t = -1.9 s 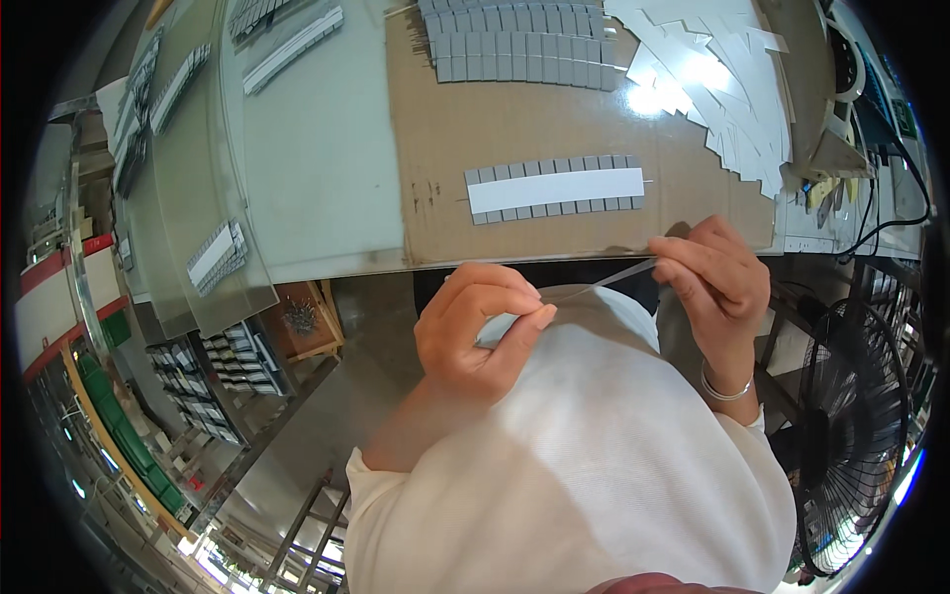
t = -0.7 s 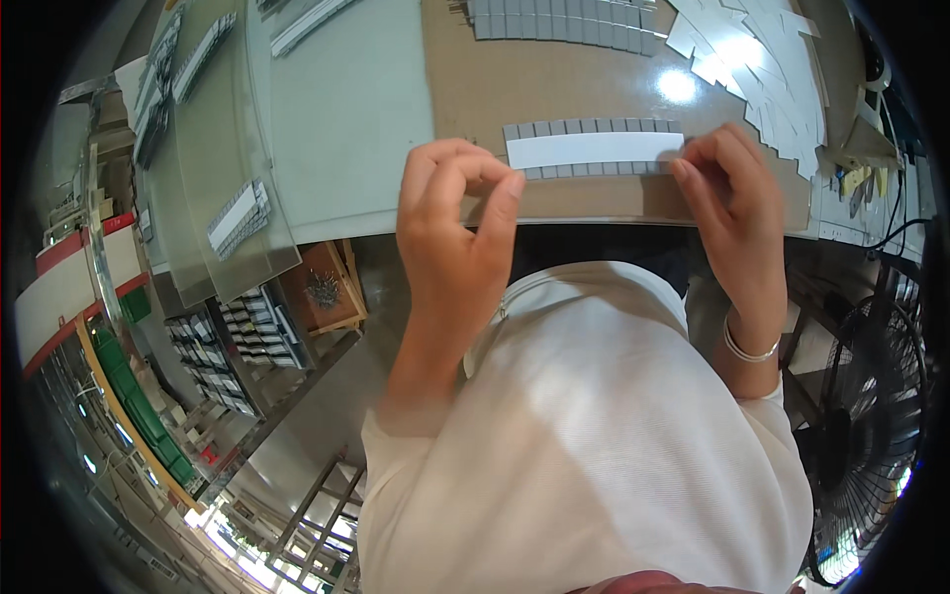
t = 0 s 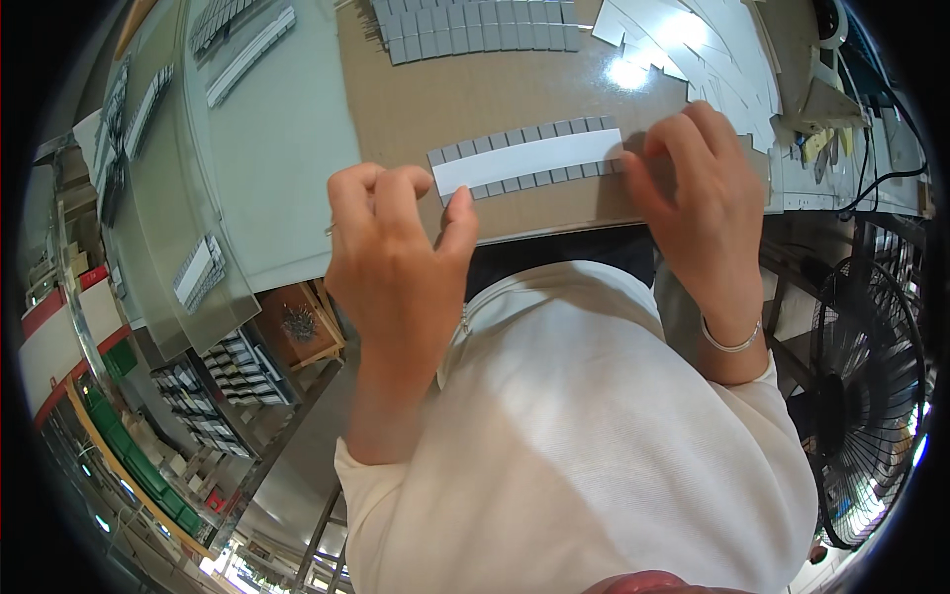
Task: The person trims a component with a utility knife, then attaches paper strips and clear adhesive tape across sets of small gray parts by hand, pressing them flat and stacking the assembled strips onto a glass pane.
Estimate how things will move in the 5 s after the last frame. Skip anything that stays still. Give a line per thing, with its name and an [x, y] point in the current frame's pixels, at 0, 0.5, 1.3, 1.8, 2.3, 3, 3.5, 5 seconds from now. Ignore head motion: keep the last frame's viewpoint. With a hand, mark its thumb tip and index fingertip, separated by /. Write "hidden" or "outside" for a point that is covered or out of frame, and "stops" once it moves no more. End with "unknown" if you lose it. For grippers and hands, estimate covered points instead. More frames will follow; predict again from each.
gray segmented strip with white paper: [527, 159] [528, 159] [234, 264] [195, 274] stops
gray segmented strip: hidden hidden hidden hidden [508, 136] [393, 187] [433, 171] [567, 143]
left hand: [449, 202]/[428, 192] [528, 242]/[522, 179] [209, 305]/[213, 290] [175, 314]/[168, 302] [514, 239]/[525, 169] [457, 182]/[450, 111] [438, 205]/[423, 137] [496, 243]/[496, 199]
right hand: [650, 159]/[662, 158] [621, 257]/[615, 156] [574, 251]/[555, 155] [532, 128]/[523, 47] [597, 205]/[597, 135] [498, 149]/[486, 132] [531, 158]/[525, 144] [814, 102]/[819, 82]

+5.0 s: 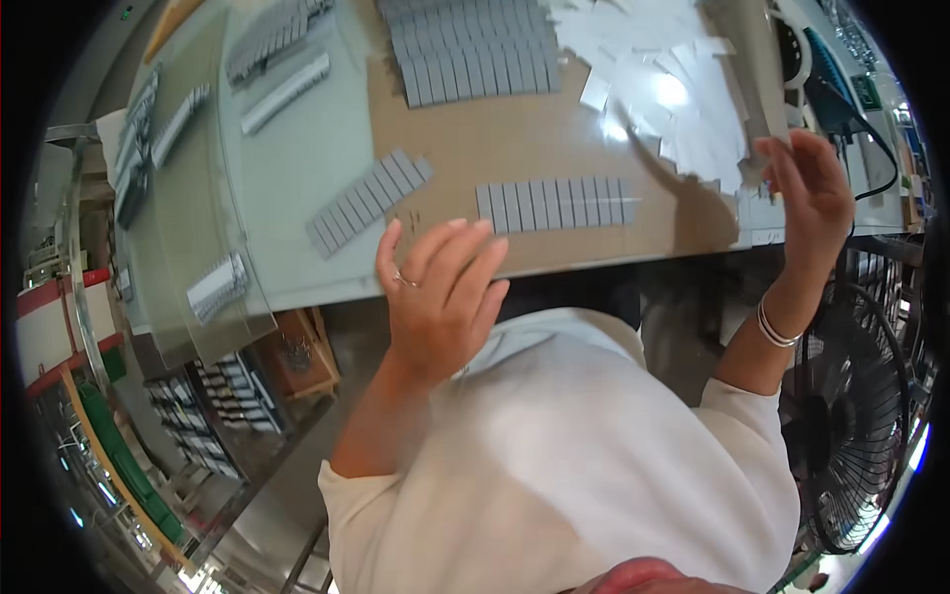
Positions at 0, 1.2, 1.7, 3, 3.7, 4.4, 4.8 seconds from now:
gray segmented strip: [555, 203] [543, 217] stops
white paper strip: [758, 168] [548, 214] stops
clear tape piece: hidden hidden hidden [759, 249] [554, 349] [575, 349] [624, 275]
left hand: [494, 288]/[496, 250] [483, 266]/[482, 244] [469, 279]/[468, 256] [468, 277]/[468, 253] [520, 340]/[536, 331] [519, 366]/[508, 356] [574, 297]/[572, 299]
right hand: [771, 148]/[776, 128] [627, 196]/[614, 192] [803, 197]/[781, 175] [777, 217]/[773, 229] [568, 365]/[601, 365] [620, 351]/[628, 336] [672, 291]/[672, 286]

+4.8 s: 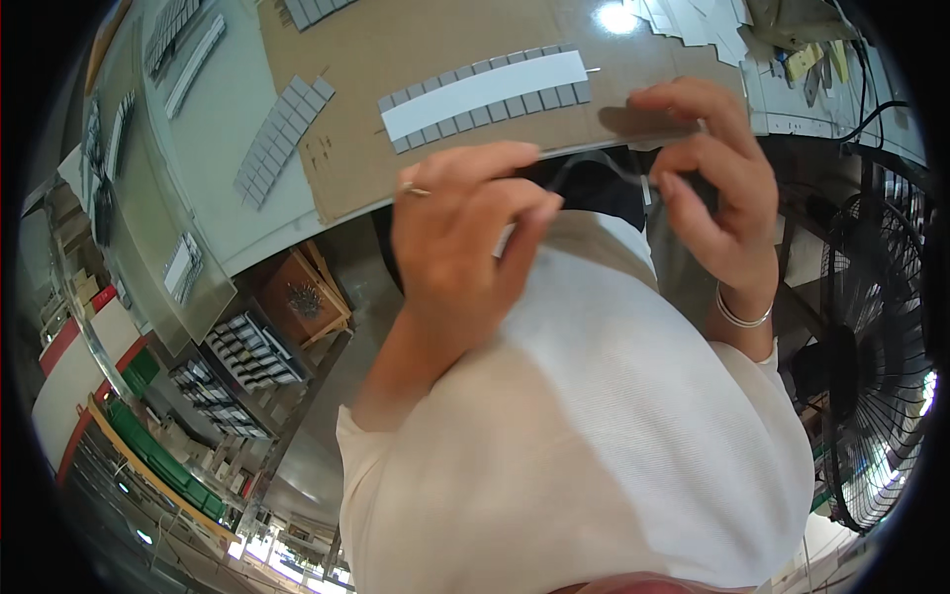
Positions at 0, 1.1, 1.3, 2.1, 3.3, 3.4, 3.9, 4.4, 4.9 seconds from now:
gray segmented strip: [484, 95] [484, 95] [484, 95] [484, 95] [486, 95] [473, 129] [192, 263] [182, 270] [182, 270]
white paper strip: [484, 92] [484, 92] [484, 92] [484, 92] [485, 94] [472, 127] [190, 262] [181, 270] [181, 270]
clear tape piece: [600, 160] [600, 159] [599, 173] [486, 106] hidden hidden hidden hidden hidden
left hand: [537, 194]/[528, 197] [566, 205]/[556, 201] [544, 235]/[520, 234] [408, 132]/[395, 141] [394, 221]/[372, 207] [424, 229]/[412, 218] [178, 298]/[183, 286] [170, 303]/[164, 305] [336, 136]/[297, 101]
right hand: [670, 181]/[671, 174] [682, 153]/[674, 152] [652, 116]/[655, 108] [572, 86]/[592, 81] [599, 189]/[582, 90] [593, 201]/[569, 102] [502, 178]/[485, 85] [465, 137]/[455, 79] [503, 67]/[471, 54]

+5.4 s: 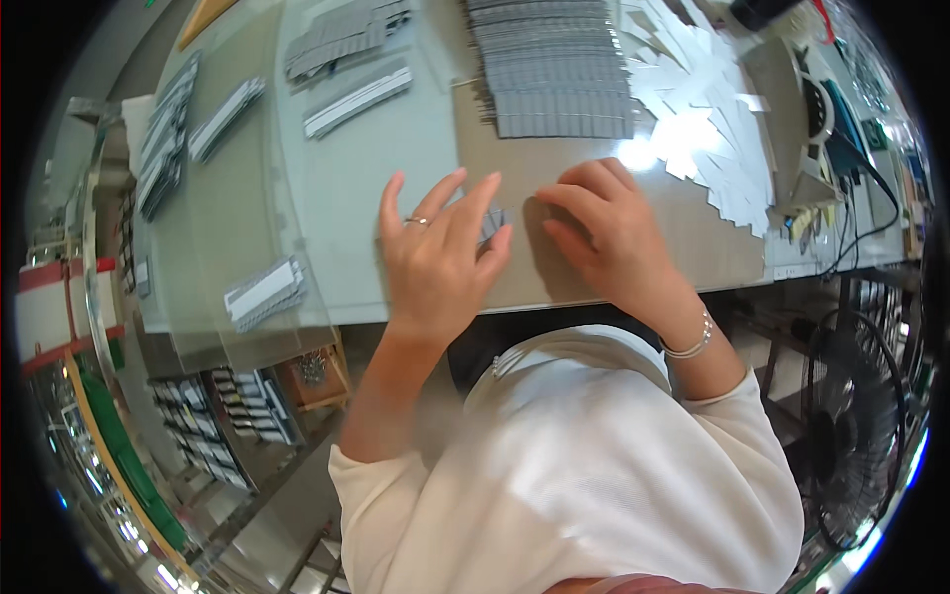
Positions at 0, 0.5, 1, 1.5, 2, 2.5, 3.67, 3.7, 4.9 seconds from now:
gray segmented strip: [457, 233] [464, 230] [398, 82] [310, 38] [324, 45] [324, 45] hidden hidden hidden
gray segmented strip: hidden hidden hidden hidden [570, 116] [580, 168] [578, 205] stops
left hand: [496, 228]/[495, 182] [501, 221]/[498, 170] [376, 286]/[360, 259] [229, 396]/[221, 379] [372, 353]/[348, 330] [476, 354]/[450, 326] [599, 297]/[619, 231] [599, 297]/[618, 231] [539, 303]/[552, 283]
right hand: [558, 225]/[549, 200] [537, 202]/[532, 192] [410, 38]/[411, 31] outside [598, 157]/[588, 107] [601, 239]/[595, 161] [651, 241]/[662, 174] [654, 245]/[666, 179] [644, 267]/[636, 249]

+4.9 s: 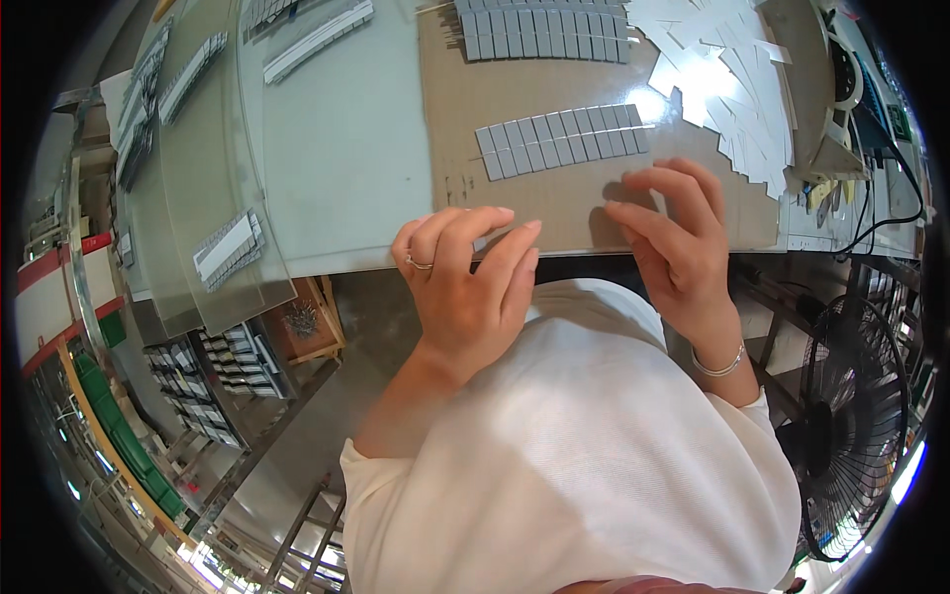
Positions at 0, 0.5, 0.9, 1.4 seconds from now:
left hand: [518, 254]/[532, 232] [577, 201]/[594, 161] [622, 159]/[647, 104] [608, 163]/[630, 104]
right hand: [642, 220]/[632, 198] [685, 133]/[678, 115] [672, 144]/[667, 125] [648, 141]/[650, 130]

